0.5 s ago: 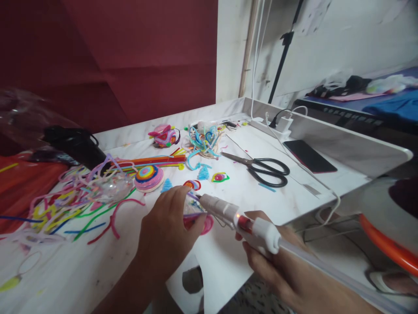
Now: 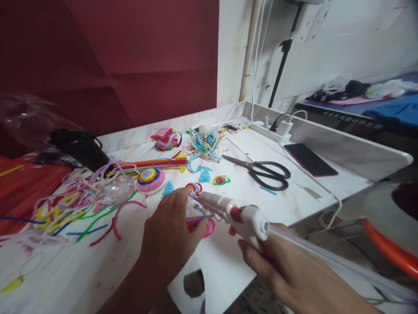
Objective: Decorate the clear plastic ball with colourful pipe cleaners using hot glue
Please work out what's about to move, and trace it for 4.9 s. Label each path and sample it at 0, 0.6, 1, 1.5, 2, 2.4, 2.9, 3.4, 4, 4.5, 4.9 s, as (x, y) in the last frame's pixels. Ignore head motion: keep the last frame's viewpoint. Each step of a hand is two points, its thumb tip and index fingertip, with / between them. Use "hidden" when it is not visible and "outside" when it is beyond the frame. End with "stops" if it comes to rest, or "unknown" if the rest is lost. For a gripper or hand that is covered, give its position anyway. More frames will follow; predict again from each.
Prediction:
white hot glue gun: (236, 216) (262, 182) (264, 163) (260, 172) stops
left hand: (199, 215)/(192, 191) (197, 216)/(189, 191) (193, 212)/(189, 190) (197, 214)/(190, 193) (198, 215)/(195, 197) (199, 215)/(195, 196) (200, 216)/(196, 201) (199, 218)/(195, 195) (186, 195)/(188, 190) (189, 193)/(189, 193) (191, 197)/(193, 192)
right hand: (246, 241)/(239, 244) (252, 201)/(274, 220) (255, 166)/(269, 174) (257, 170)/(261, 174) (210, 210)/(214, 209) (208, 219)/(214, 212) (209, 222)/(213, 216) (208, 219)/(213, 206) stops

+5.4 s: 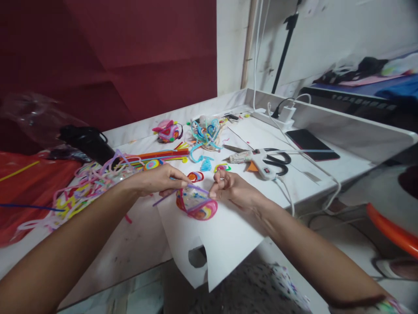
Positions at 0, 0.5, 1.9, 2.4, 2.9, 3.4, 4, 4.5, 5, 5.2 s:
clear ball decorated with purple and rainbow pipe cleaners: (197, 201) (196, 203) (195, 169) (197, 168) (196, 170) (195, 172) (194, 173) stops
left hand: (191, 186)/(192, 191) (187, 189)/(187, 193) (184, 175)/(180, 183) (189, 176)/(188, 180) (189, 177)/(187, 180) (189, 178)/(188, 181) (188, 180)/(188, 181) stops
right hand: (209, 201)/(219, 182) (210, 197)/(210, 187) (186, 200)/(188, 192) (191, 196)/(183, 188) (192, 194)/(183, 199) (200, 191)/(192, 192) (197, 189)/(191, 194) (207, 178)/(201, 181) (199, 177)/(201, 179) (195, 180)/(198, 183)

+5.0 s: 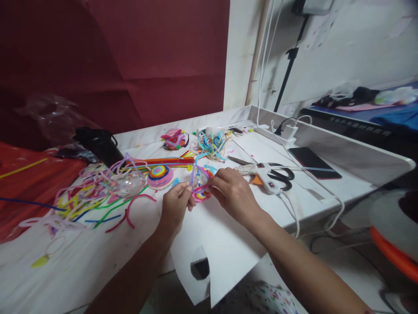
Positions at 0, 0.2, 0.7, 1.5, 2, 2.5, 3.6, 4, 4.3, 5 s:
white hot glue gun: (263, 172) (263, 172) (263, 172) (263, 170) (272, 163) (259, 175) (232, 192) (233, 190) (233, 191) (235, 195)
right hand: (207, 185)/(208, 187) (203, 188)/(205, 192) (203, 192)/(204, 195) (259, 179)/(265, 178) (263, 180)/(289, 189) (251, 195)/(274, 203) (230, 214)/(227, 199) (231, 213)/(229, 203) (232, 214)/(232, 210) (237, 219)/(236, 213)

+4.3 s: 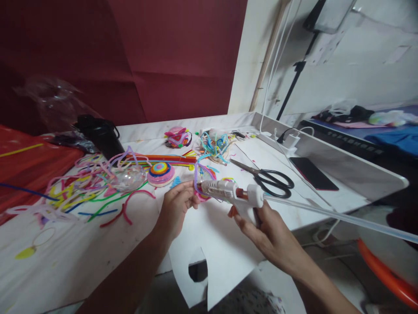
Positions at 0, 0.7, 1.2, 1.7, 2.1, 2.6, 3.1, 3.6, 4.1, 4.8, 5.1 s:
white hot glue gun: (240, 194) (241, 197) (241, 196) (243, 192) (242, 195) (252, 191) (260, 191) (272, 191) (280, 173) (271, 177) (271, 177)
right hand: (237, 216)/(235, 212) (242, 221)/(239, 216) (245, 218)/(253, 224) (246, 216)/(255, 221) (248, 219)/(261, 226) (249, 214)/(245, 211) (252, 210)/(271, 216) (262, 211)/(282, 215) (269, 179)/(276, 186) (239, 192)/(236, 193) (220, 198)/(217, 198)

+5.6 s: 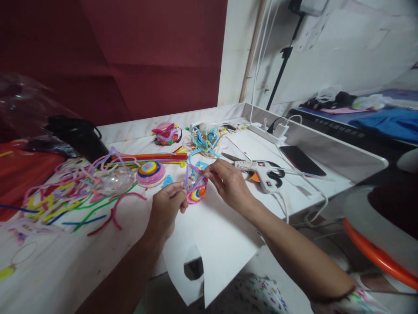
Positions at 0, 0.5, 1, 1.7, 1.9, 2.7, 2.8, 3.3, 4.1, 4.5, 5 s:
right hand: (206, 173)/(205, 177) (198, 185)/(201, 185) (193, 185)/(199, 187) (197, 188)/(200, 190) (198, 188)/(200, 190) (202, 188)/(202, 191) (202, 188)/(202, 190) (207, 186)/(207, 189) (210, 186)/(209, 187) (210, 186)/(210, 187) (207, 186)/(207, 186)

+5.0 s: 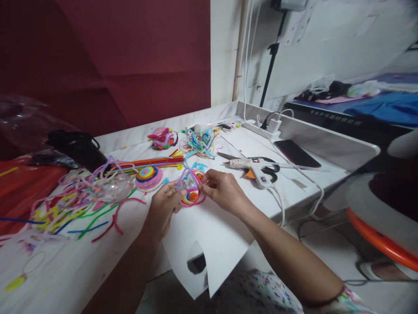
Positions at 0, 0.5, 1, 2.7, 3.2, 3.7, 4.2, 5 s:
white hot glue gun: (255, 166) (255, 166) (255, 166) (232, 176) (229, 180) stops
black-handled scissors: (246, 160) (246, 160) (246, 160) (246, 160) (244, 162) (263, 143) (222, 203) (215, 204)
clear ball decorated with purple and rainbow pipe cleaners: (191, 188) (186, 188) (187, 187) (180, 185) (179, 186) (173, 184) (165, 181) (166, 183)
left hand: (188, 190)/(181, 184) (192, 193)/(177, 182) (191, 192)/(178, 182) (181, 187)/(168, 183) (180, 188)/(169, 182) (173, 184)/(164, 179) (164, 182)/(158, 180) (164, 185)/(160, 181)
right hand: (202, 187)/(202, 187) (198, 192)/(196, 192) (201, 193)/(195, 192) (238, 183)/(241, 182) (265, 171)/(254, 159) (264, 162)/(268, 144) (227, 222)/(222, 199) (219, 218)/(215, 197)

